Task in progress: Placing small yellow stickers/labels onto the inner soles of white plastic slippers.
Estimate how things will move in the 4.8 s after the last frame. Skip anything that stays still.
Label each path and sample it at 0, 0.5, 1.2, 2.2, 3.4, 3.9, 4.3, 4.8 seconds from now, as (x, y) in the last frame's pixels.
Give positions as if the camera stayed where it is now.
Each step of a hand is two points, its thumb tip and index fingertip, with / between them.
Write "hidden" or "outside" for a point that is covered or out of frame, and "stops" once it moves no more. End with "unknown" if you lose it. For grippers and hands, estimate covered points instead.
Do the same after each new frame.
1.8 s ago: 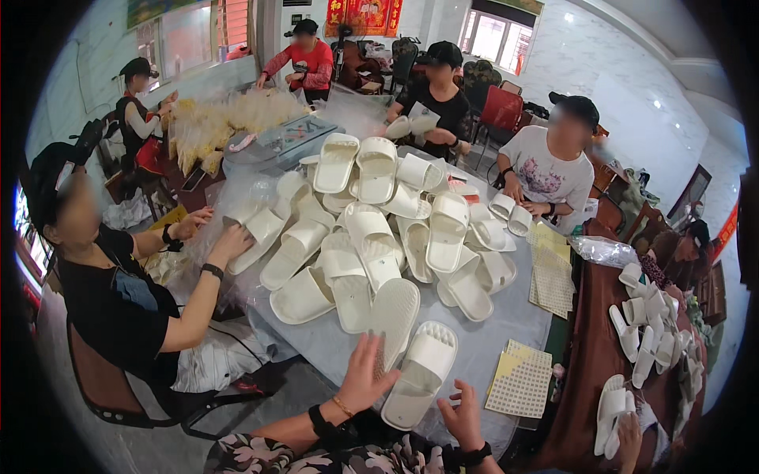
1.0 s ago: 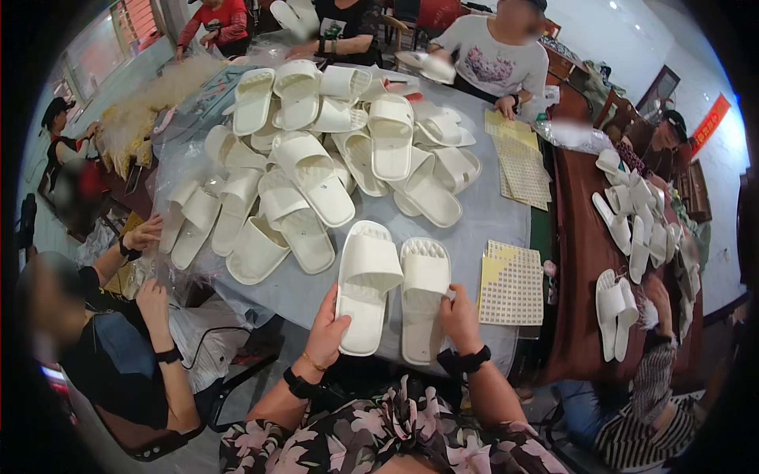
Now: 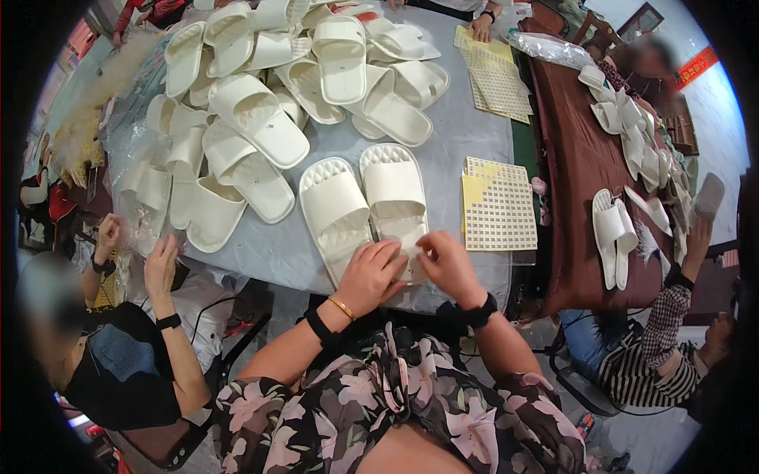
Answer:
right hand: (423, 252)/(425, 243) (420, 272)/(421, 268) (420, 267)/(425, 265) (461, 217)/(460, 214) (485, 166)/(486, 165) (485, 165)/(490, 165) (493, 163)/(496, 163) (487, 168)/(489, 167)

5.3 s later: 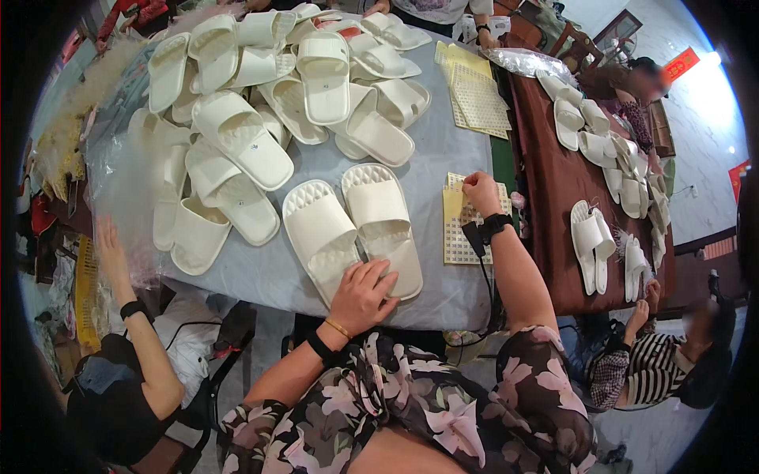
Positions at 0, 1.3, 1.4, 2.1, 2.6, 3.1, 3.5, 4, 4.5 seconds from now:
right hand: (464, 185)/(467, 182) (480, 185)/(481, 180) (475, 185)/(476, 181) (462, 188)/(462, 182) stops

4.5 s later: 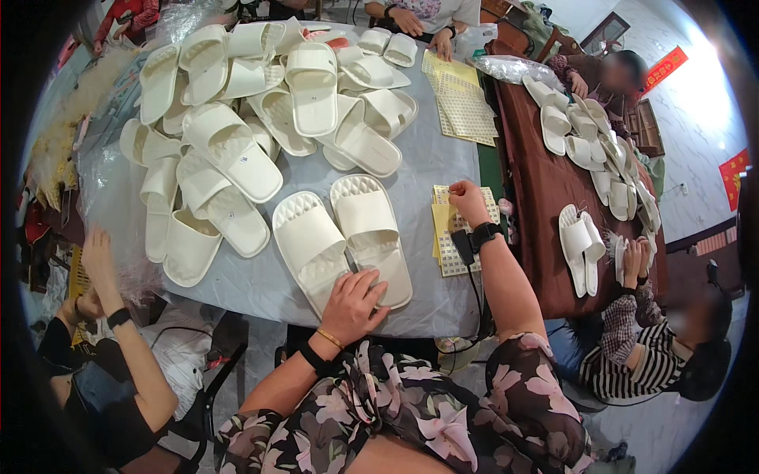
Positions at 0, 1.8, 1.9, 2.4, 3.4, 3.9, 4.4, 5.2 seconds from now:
white plastic slipper: (311, 249) (311, 249) (311, 249) (311, 249) (311, 249) (311, 249) (311, 253) (285, 231)
white plastic slipper: (370, 237) (370, 237) (370, 237) (370, 237) (370, 237) (370, 237) (370, 237) (345, 232)
left hand: (386, 309)/(383, 285) (387, 310)/(384, 285) (387, 310)/(384, 284) (388, 310)/(385, 283) (388, 309)/(385, 285) (389, 308)/(386, 283) (366, 287)/(354, 264) (356, 261)/(317, 226)
right hand: (450, 196)/(452, 191) (388, 264)/(390, 261) (386, 264)/(388, 261) (390, 257)/(391, 252) (389, 252)/(395, 246) (390, 251)/(395, 245) (412, 273)/(414, 268) (417, 271)/(417, 267)

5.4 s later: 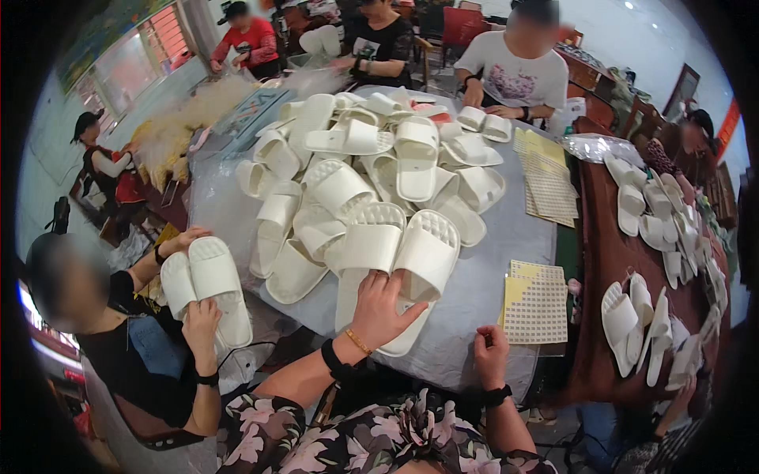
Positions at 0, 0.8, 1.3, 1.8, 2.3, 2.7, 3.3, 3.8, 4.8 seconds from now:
white plastic slipper: (369, 263) (409, 215) stops
white plastic slipper: (420, 275) (460, 199) stops
white plastic slipper: (618, 327) (618, 327) (612, 315) (618, 311) (413, 340) (406, 329) (412, 317) stops
white plastic slipper: (639, 313) (639, 313) (639, 301) (641, 319) (455, 315) stops
left hand: (424, 305)/(401, 269) (424, 256)/(427, 221) (410, 310)/(412, 279) (414, 346)/(415, 318) (402, 350)/(406, 345) (393, 332)/(385, 306) (422, 348)/(437, 337) stops
right hand: (481, 335)/(481, 332) (502, 330)/(503, 323) (631, 321)/(636, 312) (626, 308)/(625, 303) (447, 342)/(448, 330) (473, 336)/(485, 321) (437, 368)/(434, 362) (423, 373)/(420, 368) (418, 369)/(423, 367)

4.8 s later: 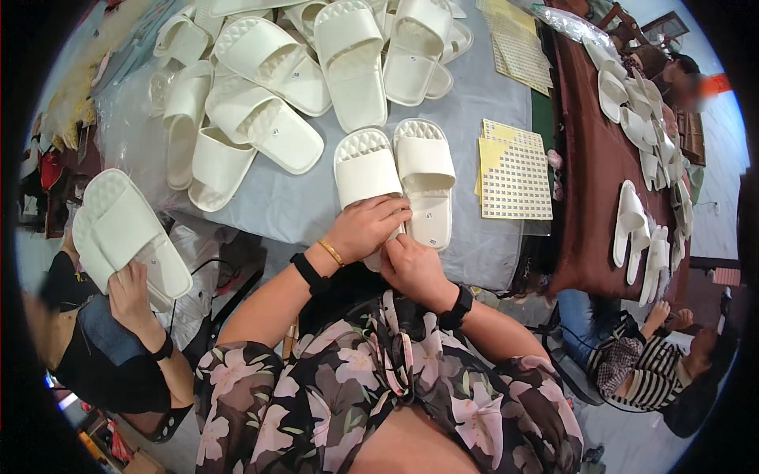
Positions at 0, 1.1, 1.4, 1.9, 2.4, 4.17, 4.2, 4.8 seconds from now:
right hand: (386, 256)/(391, 252) (435, 246)/(436, 245) (440, 243)/(441, 244) (444, 242)/(446, 242) (440, 240)/(446, 239) (439, 221)/(441, 221) (438, 221)/(441, 220) (438, 214)/(445, 211)

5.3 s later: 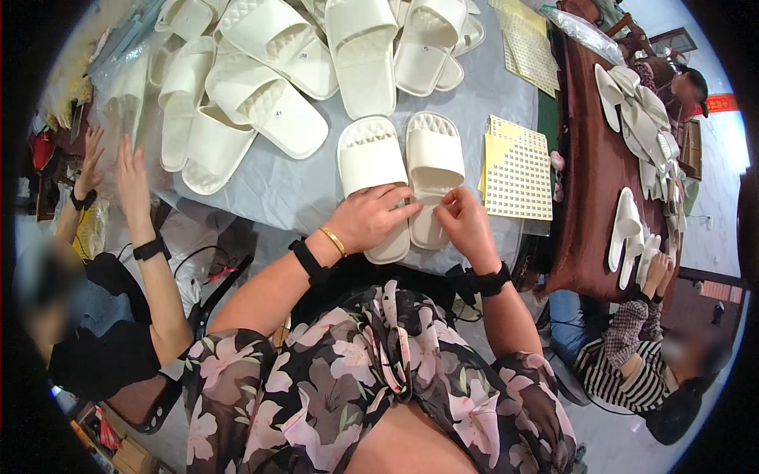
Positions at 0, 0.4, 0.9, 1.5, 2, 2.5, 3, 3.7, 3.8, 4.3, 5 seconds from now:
white plastic slipper: (374, 182) (369, 182) (369, 175) (367, 175) (365, 169) (367, 172) (367, 169) (249, 23) outside outside outside
white plastic slipper: (434, 177) (434, 177) (433, 175) (427, 182) (424, 181) (424, 182) (423, 179) (329, 48) outside outside outside
left hand: (395, 219)/(418, 206) (396, 222)/(410, 206) (422, 209)/(417, 171) (415, 213)/(409, 176) (414, 212)/(408, 173) (413, 210)/(406, 173) (418, 205)/(403, 179) (343, 37)/(320, 21) outside (359, 193)/(357, 156) unknown
right hand: (436, 209)/(447, 204) (439, 205)/(447, 205) (441, 204)/(445, 203) (444, 203)/(447, 203) (441, 204)/(444, 203) (440, 204)/(444, 204) (441, 206)/(445, 206) (450, 203)/(452, 205) (448, 203)/(450, 204) (457, 203)/(458, 203) (609, 237)/(620, 240)

